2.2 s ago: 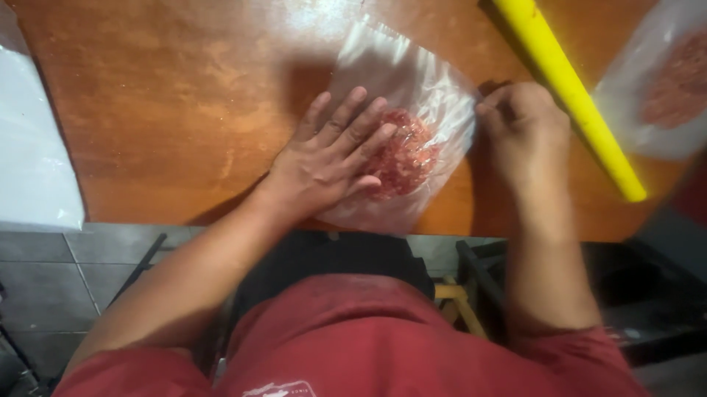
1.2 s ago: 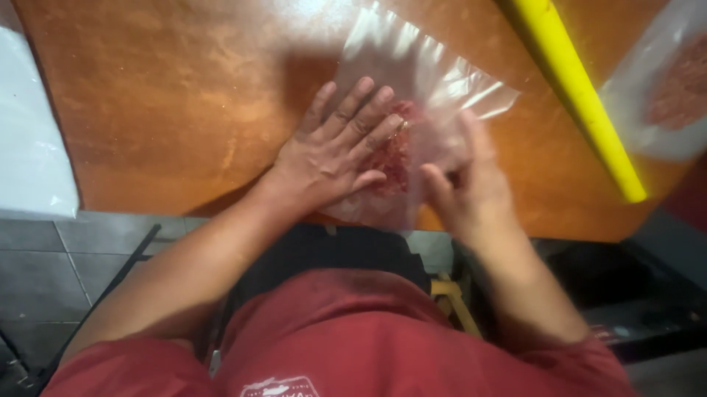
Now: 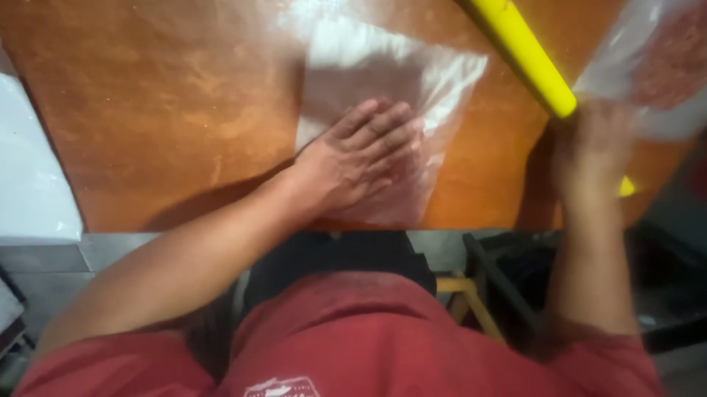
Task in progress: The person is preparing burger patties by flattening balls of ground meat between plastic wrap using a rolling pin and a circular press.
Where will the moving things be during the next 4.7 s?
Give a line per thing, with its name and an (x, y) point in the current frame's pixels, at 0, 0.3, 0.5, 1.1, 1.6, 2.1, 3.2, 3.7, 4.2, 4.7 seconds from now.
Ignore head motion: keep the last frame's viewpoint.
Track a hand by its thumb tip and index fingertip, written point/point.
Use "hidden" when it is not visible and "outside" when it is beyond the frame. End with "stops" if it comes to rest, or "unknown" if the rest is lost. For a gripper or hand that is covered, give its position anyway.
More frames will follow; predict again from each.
yellow rolling pin: (544, 77) (473, 149) (427, 167) (384, 164) (369, 156) (371, 146) (369, 127) (376, 133) (375, 106) (372, 151)
left hand: (392, 182)/(419, 141) (371, 215)/(399, 198) (302, 182)/(323, 161) (304, 187)/(295, 128) (294, 176)/(258, 101) (292, 139)/(251, 54) (303, 105)/(259, 31) (301, 85)/(258, 18) unknown
right hand: (572, 139)/(577, 123) (502, 168)/(504, 150) (419, 188)/(403, 158) (473, 180)/(492, 141) (463, 157)/(492, 112) (471, 123)/(499, 74) (468, 120)/(503, 78) (472, 109)/(499, 68) (482, 84)/(508, 53) (449, 170)/(486, 125)

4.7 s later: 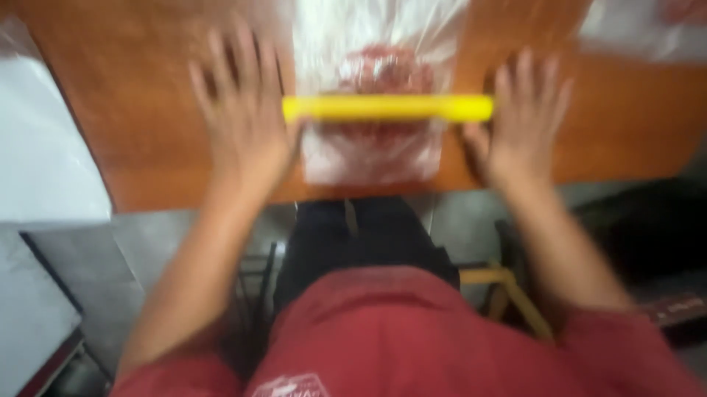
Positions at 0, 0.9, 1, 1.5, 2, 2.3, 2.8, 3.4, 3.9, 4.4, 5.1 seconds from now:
yellow rolling pin: (381, 108) (376, 139) (381, 120) (387, 126) (405, 185) (422, 220) (421, 141) (386, 100) (382, 97) (385, 64) (372, 123)
left hand: (309, 122)/(265, 57) (309, 172)/(274, 114) (309, 133)/(274, 69) (311, 159)/(293, 101) (362, 123)/(403, 91) (395, 149)/(423, 98) (360, 224)/(374, 202) (314, 78)/(268, 5) (312, 52)/outside (305, 17)/(281, 24) (303, 136)/(266, 71)
right hand: (465, 134)/(499, 81) (459, 175)/(497, 122) (466, 138)/(503, 83) (461, 145)/(485, 91) (472, 183)/(463, 164) (491, 209)/(483, 196) (499, 168)/(496, 141) (471, 85)/(497, 36) (472, 82)/(509, 18) (477, 37)/(511, 9) (447, 140)/(492, 80)

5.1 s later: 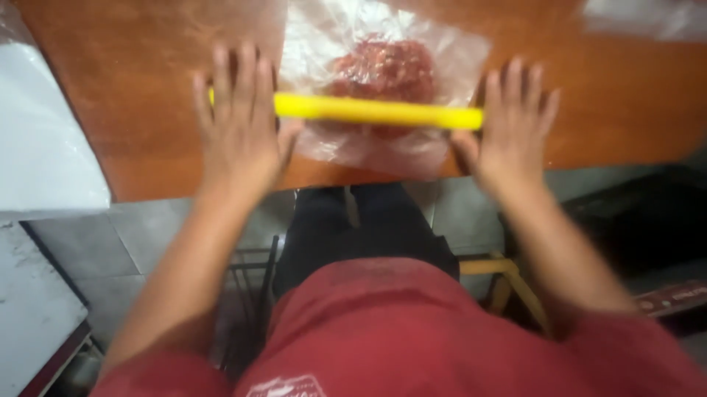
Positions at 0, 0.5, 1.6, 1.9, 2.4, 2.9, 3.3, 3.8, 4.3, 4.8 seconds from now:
yellow rolling pin: (376, 111) (376, 116) (382, 140) (397, 38) (396, 157) (546, 36) (567, 23) stops
meat patty in plastic wrap: (383, 86) (383, 86) (383, 86) (383, 86) (383, 86) (383, 86) (415, 70) (518, 94) outside outside
left hand: (303, 126)/(263, 57) (306, 130)/(263, 69) (312, 190)/(274, 137) (312, 13)/outside (333, 199)/(310, 147) (353, 61)/(323, 21) (364, 61)/(336, 41) (546, 98)/(533, 79) outside outside
right hand: (454, 128)/(504, 64) (453, 137)/(495, 77) (450, 179)/(492, 125) outside/(542, 4) (467, 163)/(459, 136) (589, 109)/(611, 87) (558, 133)/(567, 114) (603, 102)/(587, 87) outside outside

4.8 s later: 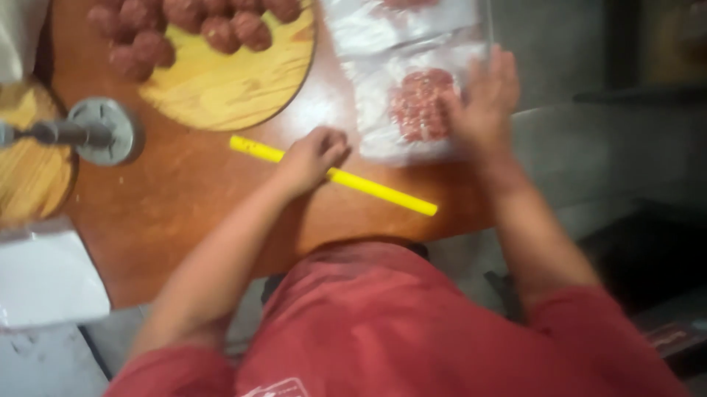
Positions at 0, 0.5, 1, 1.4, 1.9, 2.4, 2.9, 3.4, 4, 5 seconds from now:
meat patty in plastic wrap: (424, 106) (513, 45) stops
clear plastic sheet: hidden hidden hidden hidden outside outside (131, 238) (255, 218) (257, 181) (288, 171)
clear plastic sheet: hidden hidden hidden hidden (1, 299) outside (146, 222) (249, 218) (156, 200) (145, 187)
left hand: (338, 149)/(333, 148) (78, 314)/(87, 311) outside outside outside outside (32, 247)/(41, 230) (158, 207)/(161, 211) (54, 212)/(44, 206) (246, 242)/(249, 221)
right hand: (443, 98)/(467, 61) (378, 140)/(390, 123) (271, 236)/(272, 218) (252, 241)/(254, 222) (242, 245)/(244, 225) (183, 266)/(177, 245) (206, 249)/(199, 183) (293, 167)/(298, 161) (316, 153)/(319, 139) unknown

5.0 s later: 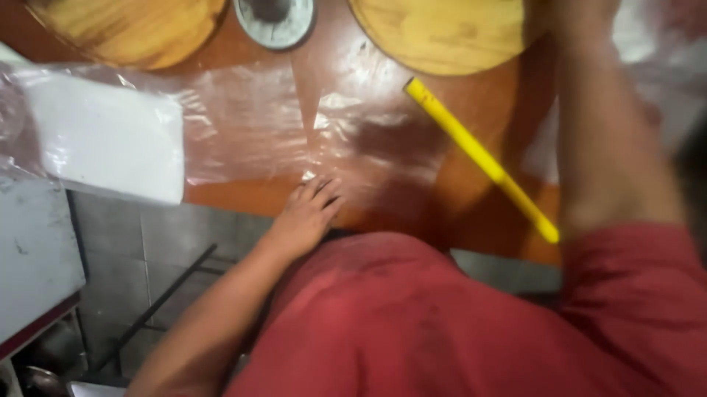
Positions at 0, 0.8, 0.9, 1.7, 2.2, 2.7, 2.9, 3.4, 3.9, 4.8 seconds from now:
clear plastic sheet: (243, 124) (243, 124) (243, 124) (244, 138) (369, 169) (388, 164) (391, 163) (392, 169) (395, 178) (382, 181)
left hand: (331, 219)/(338, 200) (280, 178)/(278, 157) (269, 174)/(262, 152) (249, 162)/(244, 158) (378, 225)/(383, 219) (432, 206)/(451, 171) (435, 196)/(453, 157) (430, 203)/(455, 166) (419, 213)/(442, 173) (367, 203)/(381, 179)

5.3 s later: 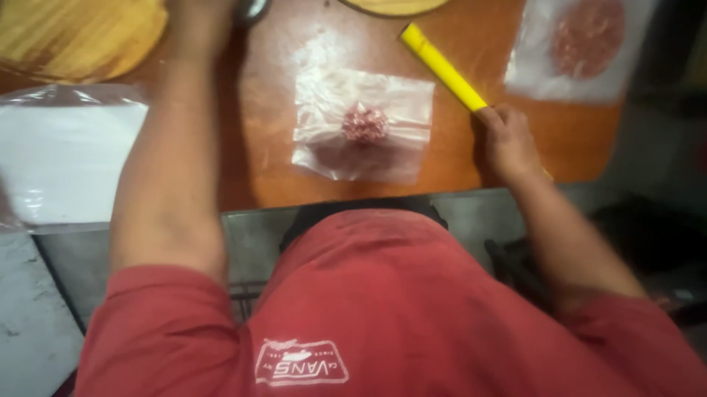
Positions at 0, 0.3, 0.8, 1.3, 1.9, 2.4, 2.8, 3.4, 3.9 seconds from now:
yellow rolling pin: (477, 105) (502, 97) (529, 112) stops
round metal patty press: (241, 7) (250, 11) (374, 118) (371, 123) (388, 124) (385, 130) (376, 144) (364, 134) (362, 119)
right hand: (488, 128)/(480, 114) (512, 128)/(510, 104) (447, 130)/(446, 112) (423, 158)/(415, 138) (375, 149)/(377, 135) (380, 145)/(377, 101) (374, 128)/(378, 85) (391, 172)/(405, 141) (386, 196)/(406, 175)

